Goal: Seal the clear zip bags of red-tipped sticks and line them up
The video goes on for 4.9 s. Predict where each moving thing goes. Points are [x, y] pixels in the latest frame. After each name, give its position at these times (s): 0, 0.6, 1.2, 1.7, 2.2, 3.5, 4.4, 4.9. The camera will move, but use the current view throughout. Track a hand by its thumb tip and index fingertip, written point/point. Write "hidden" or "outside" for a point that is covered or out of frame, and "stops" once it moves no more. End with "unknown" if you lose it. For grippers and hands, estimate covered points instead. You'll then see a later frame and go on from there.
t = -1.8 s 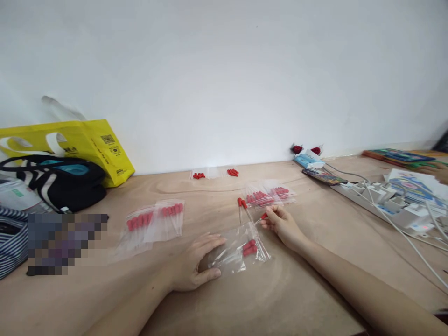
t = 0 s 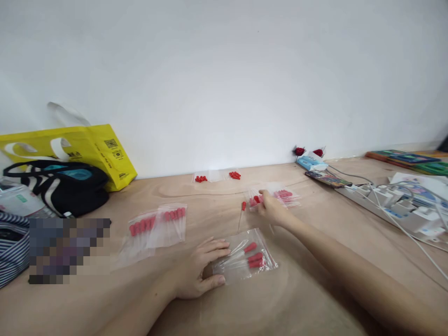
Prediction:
red-tipped clear stick: [258, 203] [272, 223] [262, 229] [255, 241] [251, 249] [243, 255] stops
red-tipped clear stick: [242, 216] [242, 216] [242, 216] [242, 216] [242, 216] [271, 213] [273, 233] [266, 234]
right hand: [260, 207]/[256, 196] [272, 215]/[272, 208] [266, 230]/[270, 228] [264, 239]/[256, 241] [254, 245]/[255, 249] [264, 214]/[264, 215] [271, 239]/[265, 240] [263, 239]/[265, 237]

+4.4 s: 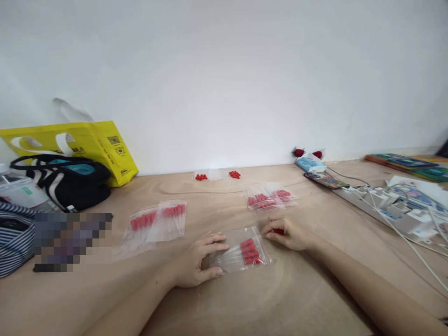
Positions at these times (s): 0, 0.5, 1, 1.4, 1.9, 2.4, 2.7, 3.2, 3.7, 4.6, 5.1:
clear zip bag of red-tipped sticks: [241, 251] [241, 250] [240, 249] [238, 247] [239, 248] [240, 249] [241, 245] [225, 219] [224, 213] [222, 210] [223, 209]
red-tipped clear stick: [270, 231] [263, 230] [251, 232] [244, 233] [238, 239] hidden hidden hidden hidden hidden hidden
left hand: [221, 273]/[230, 248] [222, 273]/[230, 245] [221, 273]/[229, 241] [220, 271]/[228, 240] [220, 271]/[227, 237] [222, 273]/[230, 241] [217, 243]/[227, 231] [222, 243]/[227, 231] [220, 232]/[226, 226] [226, 224]/[233, 222] [236, 224]/[230, 228]
right hand: [268, 236]/[262, 237] [260, 236]/[263, 235] [257, 234]/[258, 229] [254, 231]/[258, 227] [247, 231]/[250, 231] [254, 222]/[254, 223] [251, 228]/[251, 231] [238, 217]/[239, 216] [239, 222]/[236, 219] [239, 227]/[229, 213] [236, 221]/[233, 226]

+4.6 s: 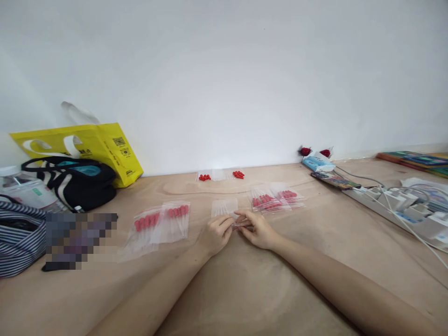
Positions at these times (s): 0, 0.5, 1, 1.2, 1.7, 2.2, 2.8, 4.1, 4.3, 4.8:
left hand: [229, 225]/[236, 224] [240, 226]/[233, 229] [226, 238]/[226, 223] [214, 239]/[216, 227] [215, 233]/[220, 229] [222, 225]/[225, 223] [240, 222]/[243, 222] [245, 223]/[246, 226] [234, 221]/[237, 222] [219, 230]/[224, 222]
right hand: [242, 229]/[233, 214] [240, 222]/[236, 227] [246, 220]/[241, 221] [246, 228]/[243, 226] [245, 225]/[244, 227] [245, 217]/[239, 218] [243, 219]/[239, 221] [246, 216]/[242, 221] [246, 216]/[241, 219] [245, 222]/[246, 225]

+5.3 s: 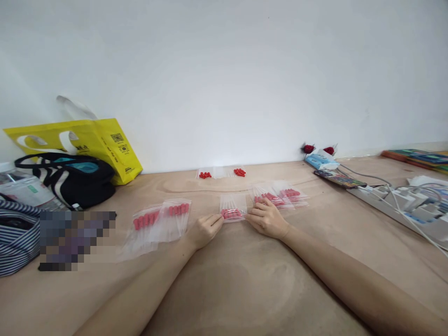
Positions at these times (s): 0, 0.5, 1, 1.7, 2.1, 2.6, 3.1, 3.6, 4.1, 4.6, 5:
clear zip bag of red-tipped sticks: [233, 207] [236, 210] [236, 210] [234, 209] [234, 209] [231, 211] [222, 203] stops
clear zip bag of red-tipped sticks: [176, 218] [176, 218] [176, 218] [176, 218] [176, 218] [176, 218] [176, 218] [176, 219] [185, 205] [242, 206] [241, 219]
left hand: [221, 222]/[225, 221] [221, 222]/[221, 224] [220, 221]/[223, 222] [218, 221]/[223, 222] [215, 221]/[222, 223] [215, 223]/[217, 220] [234, 221]/[230, 207] [174, 200]/[165, 196] [184, 190]/[178, 189] [225, 201]/[224, 201] [228, 234]/[230, 233]
right hand: [248, 217]/[247, 219] [248, 219]/[253, 222] [246, 215]/[247, 217] [231, 217]/[233, 220] [247, 214]/[245, 216] [255, 216]/[250, 216] [258, 228]/[254, 228] [258, 228]/[254, 228] [246, 225]/[243, 219] [233, 214]/[230, 203] [251, 218]/[239, 213]

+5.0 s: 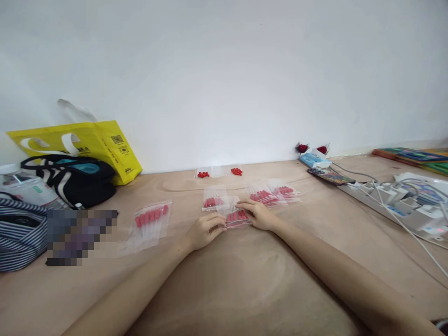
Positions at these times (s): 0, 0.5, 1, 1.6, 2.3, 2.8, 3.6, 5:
clear zip bag of red-tipped sticks: [237, 215] [232, 218] [231, 213] [230, 209] [233, 210] [223, 208] [235, 209] [224, 192]
left hand: [225, 229]/[227, 228] [227, 229]/[233, 221] [228, 225]/[235, 219] [236, 223]/[239, 222] [230, 221]/[229, 222] [213, 221]/[214, 222] [222, 222]/[223, 223] [161, 215]/[146, 212]
right hand: [246, 214]/[235, 210] [240, 238]/[238, 227] [249, 224]/[244, 225] [245, 221]/[242, 223] [247, 219]/[246, 223] [242, 224]/[241, 218] [246, 219]/[245, 222] [251, 231]/[244, 227]

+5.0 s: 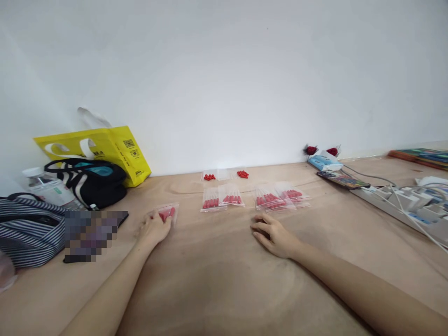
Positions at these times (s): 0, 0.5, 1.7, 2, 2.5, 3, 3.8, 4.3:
clear zip bag of red-tipped sticks: [148, 227] [149, 227] [244, 226] [245, 226] [245, 222] [246, 223] [243, 221] [240, 222]
left hand: [169, 216]/[155, 213] [167, 211]/[168, 209] [239, 242]/[240, 240] [237, 249]/[241, 226] [233, 239]/[238, 236] [232, 235]/[236, 233] [232, 234]/[235, 235] [233, 236]/[239, 235]
right hand: [258, 235]/[251, 231] [257, 234]/[251, 231] [256, 233]/[248, 229] [257, 238]/[253, 237] [259, 233]/[257, 232] [261, 230]/[260, 232] [245, 233]/[247, 235] [238, 234]/[243, 238]

